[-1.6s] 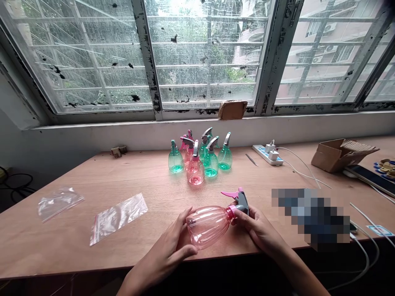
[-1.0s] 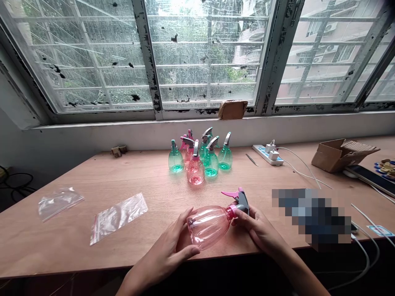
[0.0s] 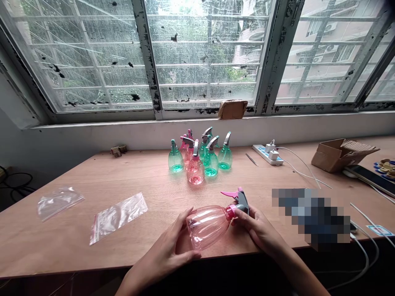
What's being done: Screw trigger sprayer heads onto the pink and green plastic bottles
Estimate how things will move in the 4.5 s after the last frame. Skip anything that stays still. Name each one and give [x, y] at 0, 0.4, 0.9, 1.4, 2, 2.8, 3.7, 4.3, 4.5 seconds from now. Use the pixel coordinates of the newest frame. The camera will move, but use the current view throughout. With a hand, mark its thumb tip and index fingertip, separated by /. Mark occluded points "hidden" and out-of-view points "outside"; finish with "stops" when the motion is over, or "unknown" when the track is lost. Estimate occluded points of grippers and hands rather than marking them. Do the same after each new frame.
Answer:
left hand: [197, 255]/[192, 209] [199, 257]/[191, 207] [192, 238]/[190, 207] [196, 246]/[191, 206] [196, 248]/[191, 209] [191, 235]/[191, 208] [194, 241]/[190, 206] [192, 237]/[190, 207] [196, 247]/[191, 207]

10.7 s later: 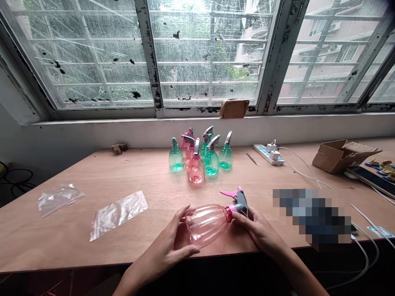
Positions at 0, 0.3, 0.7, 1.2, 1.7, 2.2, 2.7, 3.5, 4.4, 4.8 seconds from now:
pink plastic bottle: [207, 224] [207, 221] [204, 220] [203, 222] [203, 221] [203, 222] [203, 220] stops
left hand: [196, 248]/[189, 206] [194, 246]/[190, 206] [189, 236]/[190, 206] [192, 234]/[187, 203] [196, 246]/[189, 202] [192, 235]/[189, 203] [190, 233]/[187, 201] [191, 233]/[187, 201] [190, 227]/[187, 203] [193, 237]/[188, 202]

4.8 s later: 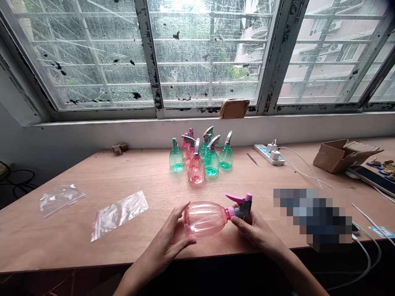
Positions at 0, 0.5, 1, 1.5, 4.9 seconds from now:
pink plastic bottle: [206, 219] [207, 221] [207, 221] [201, 214] [176, 175]
pink and grey trigger sprayer: [243, 208] [243, 207] [241, 206] [230, 192] [172, 151]
right hand: [232, 216]/[230, 208] [240, 205]/[231, 212] [241, 199]/[232, 209] [240, 201]/[229, 204] unknown

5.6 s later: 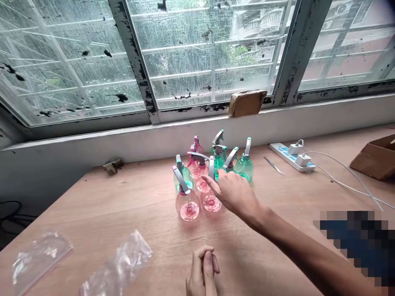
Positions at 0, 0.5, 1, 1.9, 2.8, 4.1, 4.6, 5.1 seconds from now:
pink plastic bottle: [188, 206] [188, 206] [188, 206] [188, 206] [188, 206] outside outside outside
pink and grey trigger sprayer: [181, 180] [181, 180] [181, 180] [181, 180] [181, 180] [299, 280] hidden [315, 258]
pink plastic bottle: [211, 198] [235, 254] [242, 283] [225, 274] [175, 271] [175, 258] stops
pink and grey trigger sprayer: [212, 169] [278, 227] [297, 272] [285, 277] [294, 242] [295, 247] stops
right hand: [206, 175]/[219, 184] [284, 238]/[281, 263] [290, 252]/[291, 282] [295, 282]/[272, 273] [316, 258]/[294, 233] [305, 279]/outside outside [329, 264]/[311, 240]

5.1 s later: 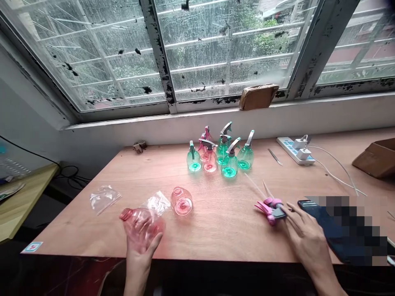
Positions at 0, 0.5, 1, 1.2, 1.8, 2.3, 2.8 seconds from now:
pink plastic bottle: [144, 229] [165, 208] stops
pink and grey trigger sprayer: [275, 211] [290, 226] stops
green plastic bottle: [229, 166] [229, 166] [230, 190] [239, 219] [227, 263] [182, 227] [165, 206]
green and grey trigger sprayer: [233, 146] [233, 148] [260, 181] [270, 212] [277, 259] [268, 216] [260, 193]
left hand: [162, 225]/[137, 212] [177, 216]/[151, 202] [161, 224]/[131, 214] [221, 275]/[195, 228] outside/[225, 261] [188, 243]/[170, 222] [172, 217]/[155, 205]
right hand: [287, 219]/[281, 206] [235, 146]/[243, 149] [257, 182]/[255, 187] [271, 211]/[264, 215] [283, 270]/[270, 267] [280, 224]/[267, 210] [270, 205]/[259, 189]

